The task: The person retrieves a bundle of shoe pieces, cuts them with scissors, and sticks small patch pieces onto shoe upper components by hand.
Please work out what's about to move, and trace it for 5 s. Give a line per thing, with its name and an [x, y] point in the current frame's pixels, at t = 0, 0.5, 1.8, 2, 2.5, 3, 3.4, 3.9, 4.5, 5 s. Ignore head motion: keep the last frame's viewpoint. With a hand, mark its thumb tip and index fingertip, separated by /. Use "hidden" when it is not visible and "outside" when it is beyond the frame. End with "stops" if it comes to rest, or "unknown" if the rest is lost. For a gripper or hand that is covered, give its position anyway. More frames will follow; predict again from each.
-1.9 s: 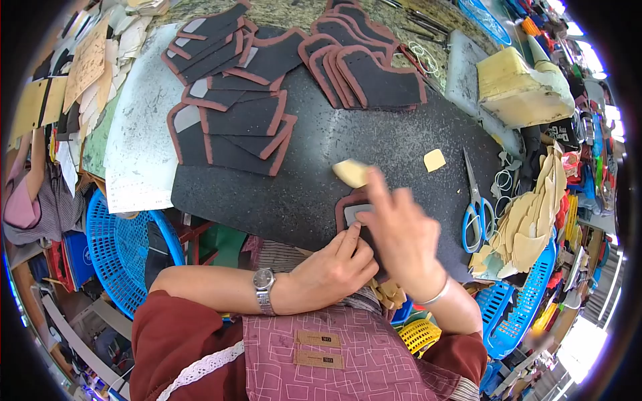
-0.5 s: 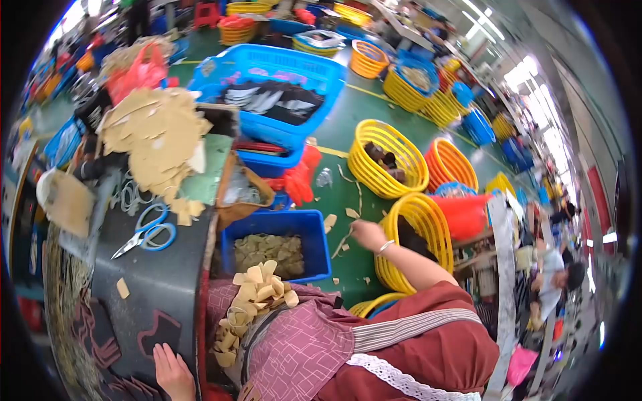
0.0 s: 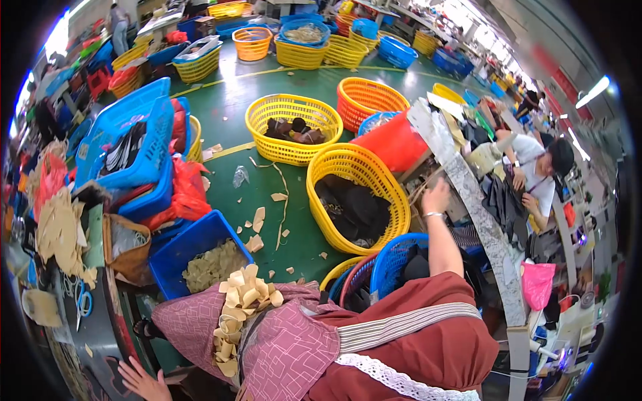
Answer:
pile of tan paper scraps: [241, 306] [241, 306] [241, 306] [241, 306] [241, 306] [241, 306] [179, 327] hidden hidden hidden
left hand: [158, 371]/[130, 354] [151, 243]/[146, 209] [105, 222]/[103, 188] [100, 237]/[95, 204] [73, 283]/[65, 261] [120, 338]/[100, 317] [119, 336]/[99, 317] [120, 337]/[100, 319] [264, 181]/[260, 171] [484, 176]/[486, 171]
right hand: [430, 189]/[440, 180] [456, 169]/[466, 160] [476, 194]/[483, 189] [475, 172]/[475, 177] [477, 180]/[479, 183] [288, 271]/[292, 271] [179, 321]/[170, 317] [286, 299]/[294, 296] [486, 203]/[489, 200] [495, 188]/[496, 193]

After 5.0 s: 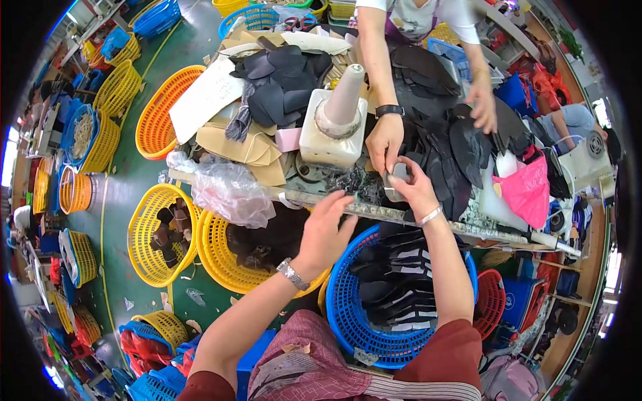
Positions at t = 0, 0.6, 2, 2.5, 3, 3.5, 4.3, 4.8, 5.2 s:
banded bundle of beige patches: [397, 182] [423, 184] outside outside outside [323, 287] [275, 306] outside outside
stack of grey patches: hidden hidden hidden hidden hidden hidden [278, 294] outside outside
left hand: [352, 219]/[350, 199] [375, 171]/[376, 165] outside/[170, 398] outside outside [320, 292]/[328, 274] [277, 311]/[280, 277] outside outside
right hand: [390, 179]/[396, 160] [418, 181]/[434, 170] [180, 397]/[170, 390] outside [271, 356]/[270, 347] [376, 177]/[379, 160] [276, 312]/[276, 285] [303, 390]/[300, 384] [303, 391]/[299, 389]

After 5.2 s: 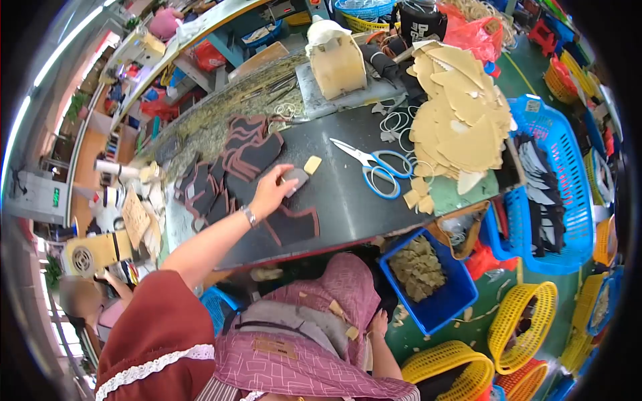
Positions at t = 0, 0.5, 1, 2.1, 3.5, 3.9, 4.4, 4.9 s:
banded bundle of beige patches: [292, 184] [290, 201] [309, 193] [321, 175] [316, 184] [276, 109] stops
stack of grey patches: [297, 177] [297, 179] [292, 176] [310, 163] [342, 145] [338, 156] [307, 193] [295, 181]
left hand: [293, 183]/[291, 169] [296, 190]/[288, 167] [284, 187]/[292, 174] [303, 161]/[317, 158] [307, 158]/[311, 170] [308, 122]/[304, 102] [311, 200]/[310, 185] [293, 180]/[295, 181]
right hand: [374, 314]/[378, 309] [351, 296]/[358, 293] [342, 231]/[338, 224] [312, 169]/[309, 160] [344, 153]/[351, 141] [336, 161]/[345, 147] [304, 207]/[313, 176] [379, 184]/[384, 167]

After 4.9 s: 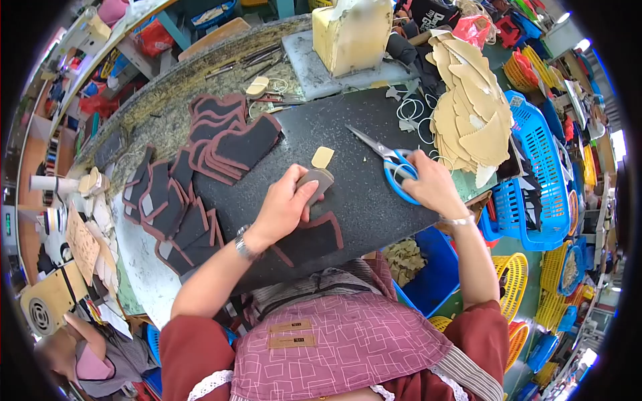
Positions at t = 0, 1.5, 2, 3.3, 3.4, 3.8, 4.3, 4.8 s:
blue-handled scissors: [392, 159] [412, 310] [405, 313] [415, 323] [414, 319] [419, 323] [434, 321] [421, 165]
stack of grey patches: [315, 182] [397, 284] [391, 295] [401, 310] [401, 313] [405, 321] [401, 321] [340, 144]
left hand: [315, 181]/[313, 181] [402, 289]/[398, 287] [398, 299]/[394, 297] [408, 315]/[402, 316] [409, 317]/[404, 318] [407, 329]/[402, 325] [412, 327]/[407, 322] [342, 129]/[336, 124]
right hand: [411, 181]/[413, 161] [408, 326]/[409, 300] [397, 323]/[403, 305] [407, 329]/[413, 314] [405, 326]/[414, 307] [416, 332]/[422, 317] [424, 327]/[433, 323] [422, 183]/[437, 171]

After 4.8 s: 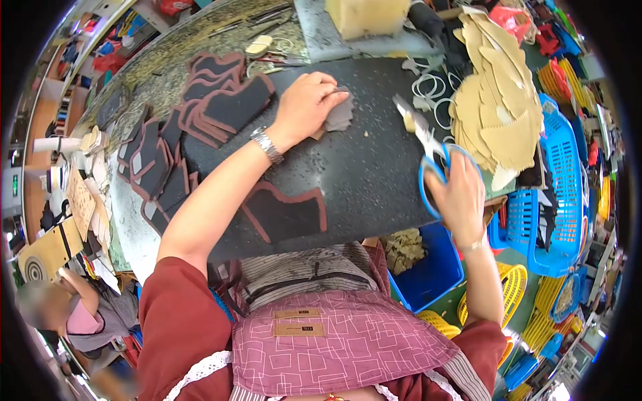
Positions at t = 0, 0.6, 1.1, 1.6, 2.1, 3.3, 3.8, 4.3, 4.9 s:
blue-handled scissors: [432, 152] [400, 126] stops
stack of grey patches: [338, 113] [316, 127] stops
black shoe upper with red trim: [239, 104] [239, 104] [239, 104] [239, 104] [239, 104] [290, 203] [287, 211] stops
small grey patch: hidden [301, 229] [277, 256] [280, 210] [257, 205] hidden hidden hidden hidden
small grey patch: hidden hidden hidden hidden hidden [362, 145] [293, 249] [305, 282] [280, 214]
left hand: [343, 97]/[337, 91] [302, 220]/[298, 212] [268, 257]/[275, 245] [270, 263]/[266, 239] [282, 262]/[270, 238] [260, 225]/[265, 209] [278, 267]/[279, 251] [285, 296]/[288, 281] [270, 252]/[267, 239]
right hand: [429, 172]/[450, 162] [316, 223]/[310, 224] [331, 266]/[345, 271] [279, 213]/[289, 157] [268, 200]/[250, 166] [365, 147]/[362, 131] [305, 257]/[304, 249] [296, 294]/[306, 298] [285, 210]/[290, 178]

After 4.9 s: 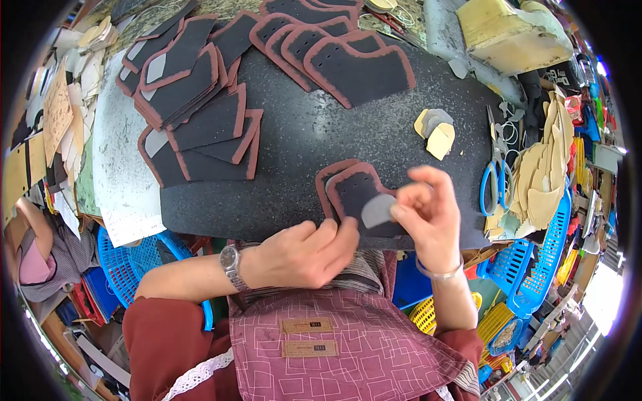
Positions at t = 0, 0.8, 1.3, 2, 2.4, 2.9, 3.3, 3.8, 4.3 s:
black shoe upper with red trim: [359, 72] [370, 72] [379, 202] [379, 209] [379, 209] [379, 209] [379, 209] [379, 209] hidden
black shoe upper with red trim: [363, 42] [363, 42] [363, 42] [363, 42] [363, 42] [363, 42] [363, 42] [355, 56] [401, 204]
small grey patch: [379, 211] [354, 189] hidden hidden hidden hidden hidden hidden hidden
small grey patch: hidden [439, 147] [432, 206] [387, 294] [373, 280] [361, 195] [362, 189] [362, 189] hidden
left hand: [340, 249]/[346, 235] [341, 100]/[352, 85] [383, 250]/[391, 222] [378, 307]/[392, 294] [365, 280]/[370, 270] [341, 248]/[345, 230] [356, 235]/[360, 207] [333, 89]/[338, 76] [402, 221]/[413, 181]
right hand: [390, 210]/[408, 175] [443, 167]/[446, 149] [439, 222]/[456, 181] [390, 300]/[397, 269] [391, 285]/[402, 279] [378, 198]/[378, 201] [407, 234]/[427, 226] [471, 127]/[473, 118] [460, 145]/[454, 145]

